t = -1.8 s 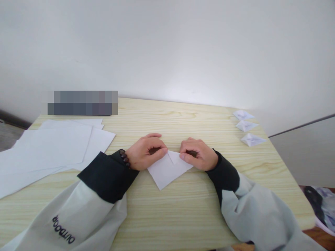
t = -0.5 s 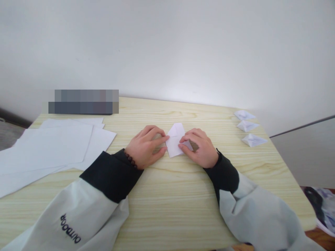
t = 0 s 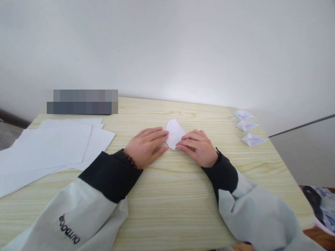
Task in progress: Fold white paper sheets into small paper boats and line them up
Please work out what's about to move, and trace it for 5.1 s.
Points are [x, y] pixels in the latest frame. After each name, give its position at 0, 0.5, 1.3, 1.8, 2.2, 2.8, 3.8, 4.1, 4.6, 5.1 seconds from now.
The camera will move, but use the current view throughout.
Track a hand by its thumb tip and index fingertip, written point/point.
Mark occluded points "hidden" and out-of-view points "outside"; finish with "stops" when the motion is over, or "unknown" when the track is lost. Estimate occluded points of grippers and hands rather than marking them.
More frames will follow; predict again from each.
left hand: [166, 147]/[169, 139] [166, 145]/[168, 144] [169, 151]/[170, 149] [169, 152]/[170, 149] [169, 153]/[173, 149] [170, 154]/[172, 149] [169, 153]/[170, 150] [169, 153]/[171, 150] [169, 154]/[172, 150] [172, 156]/[174, 151]
right hand: [178, 147]/[177, 147] [178, 144]/[178, 145] [179, 138]/[183, 141] [180, 138]/[184, 141] [179, 138]/[184, 140] [182, 139]/[183, 140] [184, 141]/[183, 142] [184, 140]/[186, 147] [184, 139]/[187, 143] [184, 139]/[188, 142]

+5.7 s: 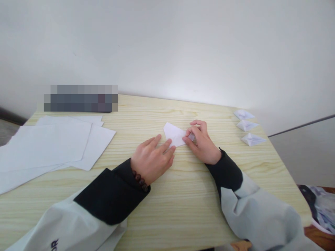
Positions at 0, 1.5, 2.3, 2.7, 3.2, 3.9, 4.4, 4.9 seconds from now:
folded white paper sheet: [176, 136] [177, 135] [179, 142] [177, 146] [174, 149] stops
left hand: [173, 154]/[176, 149] [173, 154]/[174, 150] [170, 146]/[174, 144] [172, 147]/[172, 145] [170, 144]/[173, 143] [169, 145]/[171, 143] [169, 145]/[172, 141] [169, 144]/[170, 138]
right hand: [185, 138]/[186, 136] [186, 141]/[186, 133] [184, 142]/[180, 129] [181, 144]/[177, 132] [180, 142]/[178, 137] [182, 139]/[177, 139] [182, 144]/[174, 143] [182, 146]/[174, 144]

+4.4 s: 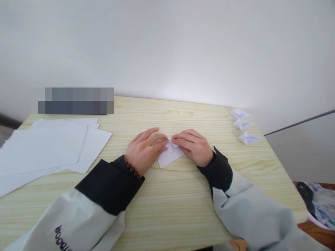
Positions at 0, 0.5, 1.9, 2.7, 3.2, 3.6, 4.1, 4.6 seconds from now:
folded white paper sheet: [171, 152] [170, 152] [168, 153] [170, 150] [166, 146] [164, 153] stops
left hand: [165, 146]/[168, 142] [165, 145]/[166, 139] [165, 146]/[168, 142] [167, 144]/[165, 135] [165, 137]/[163, 137] [165, 138]/[163, 144] stops
right hand: [178, 145]/[170, 144] [178, 147]/[170, 145] [177, 150]/[171, 148] [177, 143]/[174, 139] [176, 138]/[175, 139] [171, 142]/[171, 146] [177, 148]/[175, 152] [174, 150]/[183, 157]

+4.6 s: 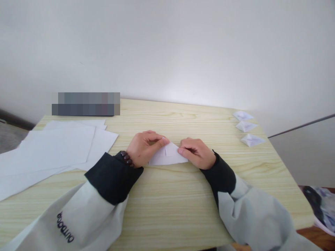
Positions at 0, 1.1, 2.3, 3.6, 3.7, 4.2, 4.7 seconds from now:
folded white paper sheet: [169, 154] [170, 148] [169, 155] [171, 149] [173, 145] [174, 146] [173, 143]
left hand: [169, 140]/[168, 144] [172, 147]/[170, 146] [172, 144]/[171, 148] [173, 149]/[169, 138] [173, 151]/[168, 131] [173, 151]/[172, 143] [172, 154]/[172, 139]
right hand: [178, 151]/[187, 158] [179, 148]/[185, 155] [177, 151]/[180, 156] [179, 144]/[181, 150] [182, 141]/[182, 147] [181, 141]/[181, 145] [182, 139]/[180, 138]

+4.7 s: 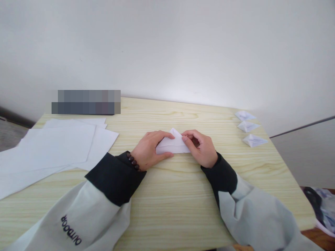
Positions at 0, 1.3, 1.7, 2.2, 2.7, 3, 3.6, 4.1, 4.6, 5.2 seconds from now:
left hand: [172, 154]/[173, 139] [172, 147]/[170, 138] [173, 147]/[170, 138] [172, 147]/[170, 137] [170, 148]/[169, 137] [169, 148]/[168, 138] [169, 147]/[171, 134] [169, 147]/[173, 133] stops
right hand: [183, 139]/[181, 138] [179, 147]/[178, 137] [180, 147]/[179, 136] [182, 147]/[180, 132] [182, 147]/[181, 130] [182, 146]/[181, 130] [181, 147]/[182, 129] [182, 146]/[181, 128] [184, 147]/[181, 131] [184, 145]/[179, 142]

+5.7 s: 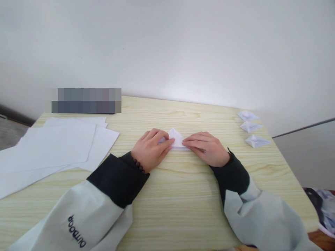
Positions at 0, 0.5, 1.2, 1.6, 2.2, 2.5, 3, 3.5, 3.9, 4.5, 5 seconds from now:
left hand: [171, 147]/[175, 142] [166, 144]/[172, 142] [165, 141]/[171, 139] [165, 140]/[171, 139] [166, 140]/[170, 137] [166, 139]/[170, 137] [166, 136]/[167, 135] [165, 135]/[166, 135] [164, 135]/[169, 133] [163, 136]/[164, 135] [163, 140]/[176, 140]
right hand: [188, 146]/[182, 146] [191, 141]/[185, 141] [189, 140]/[184, 138] [186, 145]/[179, 139] [187, 141]/[179, 136] [187, 141]/[180, 138] [186, 138]/[179, 136] [186, 137]/[180, 133] [189, 139]/[174, 140] [199, 141]/[186, 145] [190, 140]/[184, 143]

